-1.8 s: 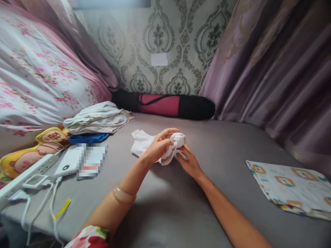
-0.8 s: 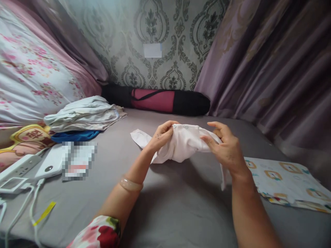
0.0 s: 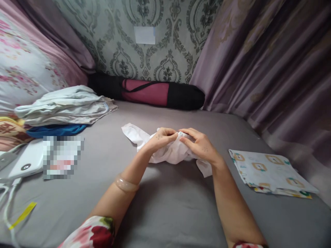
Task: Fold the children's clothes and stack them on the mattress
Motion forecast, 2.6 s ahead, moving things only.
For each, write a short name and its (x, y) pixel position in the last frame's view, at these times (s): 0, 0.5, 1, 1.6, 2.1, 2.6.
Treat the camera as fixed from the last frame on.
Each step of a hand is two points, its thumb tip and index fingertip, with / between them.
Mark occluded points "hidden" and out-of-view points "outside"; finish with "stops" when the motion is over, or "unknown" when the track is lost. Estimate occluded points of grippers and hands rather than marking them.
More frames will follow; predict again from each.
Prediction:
white long-sleeved child's shirt: (173, 150) (174, 144) (175, 143) (174, 142) (172, 143) (167, 114)
left hand: (180, 134)/(177, 142) (166, 132)/(167, 133) (166, 139)/(166, 139) (164, 128)/(162, 131) (162, 127)/(160, 131) (143, 79)/(144, 80)
right hand: (181, 138)/(177, 131) (195, 130)/(193, 131) (197, 131)/(195, 133) (196, 131)/(194, 132) (194, 138)/(192, 140) (204, 99)/(203, 99)

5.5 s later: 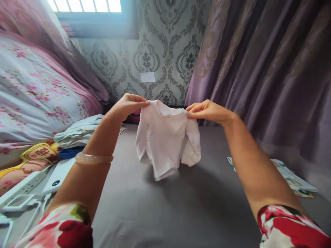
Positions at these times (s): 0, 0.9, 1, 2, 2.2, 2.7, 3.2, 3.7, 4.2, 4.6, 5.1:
white long-sleeved child's shirt: (165, 138) (170, 124) (170, 131) (170, 125) (170, 124) (168, 127) (165, 167) (167, 183) (167, 170) (167, 162) (167, 165)
left hand: (149, 105)/(146, 106) (147, 99)/(146, 99) (148, 102)/(147, 101) (150, 98)/(151, 101) (149, 98)/(150, 100) (140, 99)/(142, 96) (134, 102)/(136, 101) (154, 142)/(154, 144) (154, 138)/(154, 139) (156, 133)/(155, 135) (158, 135)/(157, 137)
right hand: (188, 116)/(192, 115) (187, 106)/(189, 107) (186, 107)/(187, 109) (188, 101)/(192, 105) (191, 97)/(191, 101) (199, 101)/(196, 100) (203, 107)/(200, 110) (183, 145)/(183, 147) (181, 140)/(182, 142) (180, 136)/(181, 137) (176, 136)/(176, 137)

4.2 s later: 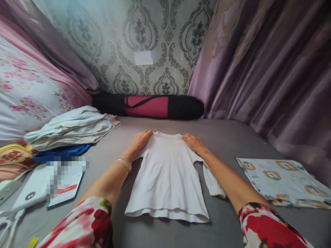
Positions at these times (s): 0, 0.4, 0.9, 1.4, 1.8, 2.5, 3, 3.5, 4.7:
white long-sleeved child's shirt: (168, 172) (167, 162) (168, 165) (167, 163) (166, 162) (167, 159) stops
left hand: (152, 135)/(152, 136) (154, 129)/(153, 130) (157, 130)/(156, 132) (156, 129)/(155, 130) (156, 132)/(157, 127) (184, 142)/(188, 140) (184, 142)/(188, 139) (187, 144)/(188, 140) (193, 147)/(189, 139)
right hand: (183, 138)/(184, 139) (183, 132)/(184, 133) (178, 132)/(178, 133) (177, 132)/(178, 132) (192, 131)/(191, 135) (206, 162)/(208, 160) (226, 147)/(219, 145) (231, 158)/(220, 155) (220, 146)/(217, 144)

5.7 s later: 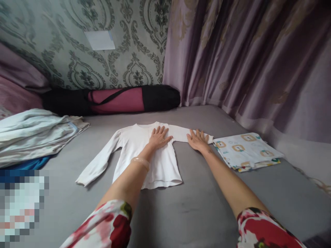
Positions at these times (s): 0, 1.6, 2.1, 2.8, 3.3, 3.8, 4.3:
left hand: (172, 137)/(168, 129) (64, 149)/(66, 151) unknown
right hand: (188, 134)/(191, 130) (122, 136)/(124, 130) (121, 137)/(123, 130) (123, 139)/(123, 130) (121, 137)/(123, 130) stops

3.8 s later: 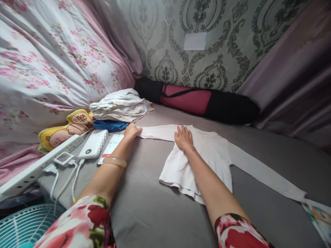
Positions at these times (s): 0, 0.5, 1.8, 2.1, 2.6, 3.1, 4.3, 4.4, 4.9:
left hand: (142, 128)/(136, 129) (138, 126)/(138, 125) (157, 133)/(155, 128) (161, 141)/(158, 143) (170, 169)/(160, 173) (173, 171)/(162, 170) (167, 175)/(155, 172) stops
right hand: (176, 133)/(178, 127) (176, 133)/(178, 127) (179, 132)/(180, 127) (199, 159)/(195, 150) (237, 197)/(241, 209) (233, 206)/(236, 216) (214, 184)/(210, 174) (201, 176)/(201, 162) (203, 148)/(208, 141)

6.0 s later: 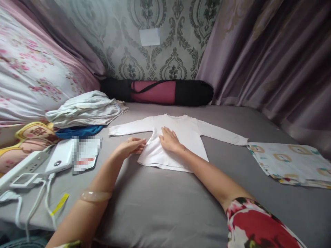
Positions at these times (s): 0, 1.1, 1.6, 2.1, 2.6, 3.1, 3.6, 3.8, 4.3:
left hand: (150, 139)/(145, 144) (147, 126)/(147, 122) (150, 128)/(146, 122) (151, 134)/(147, 129) (149, 135)/(149, 138) (154, 135)/(149, 139) (166, 139)/(168, 133) (170, 142)/(167, 134) (207, 172)/(202, 144)
right hand: (161, 135)/(162, 128) (153, 142)/(158, 131) (130, 183)/(129, 164) (190, 137)/(188, 141) (202, 149)/(203, 152) (197, 156)/(206, 159) (199, 161)/(208, 162) (199, 162)/(208, 162) (199, 150)/(202, 153)

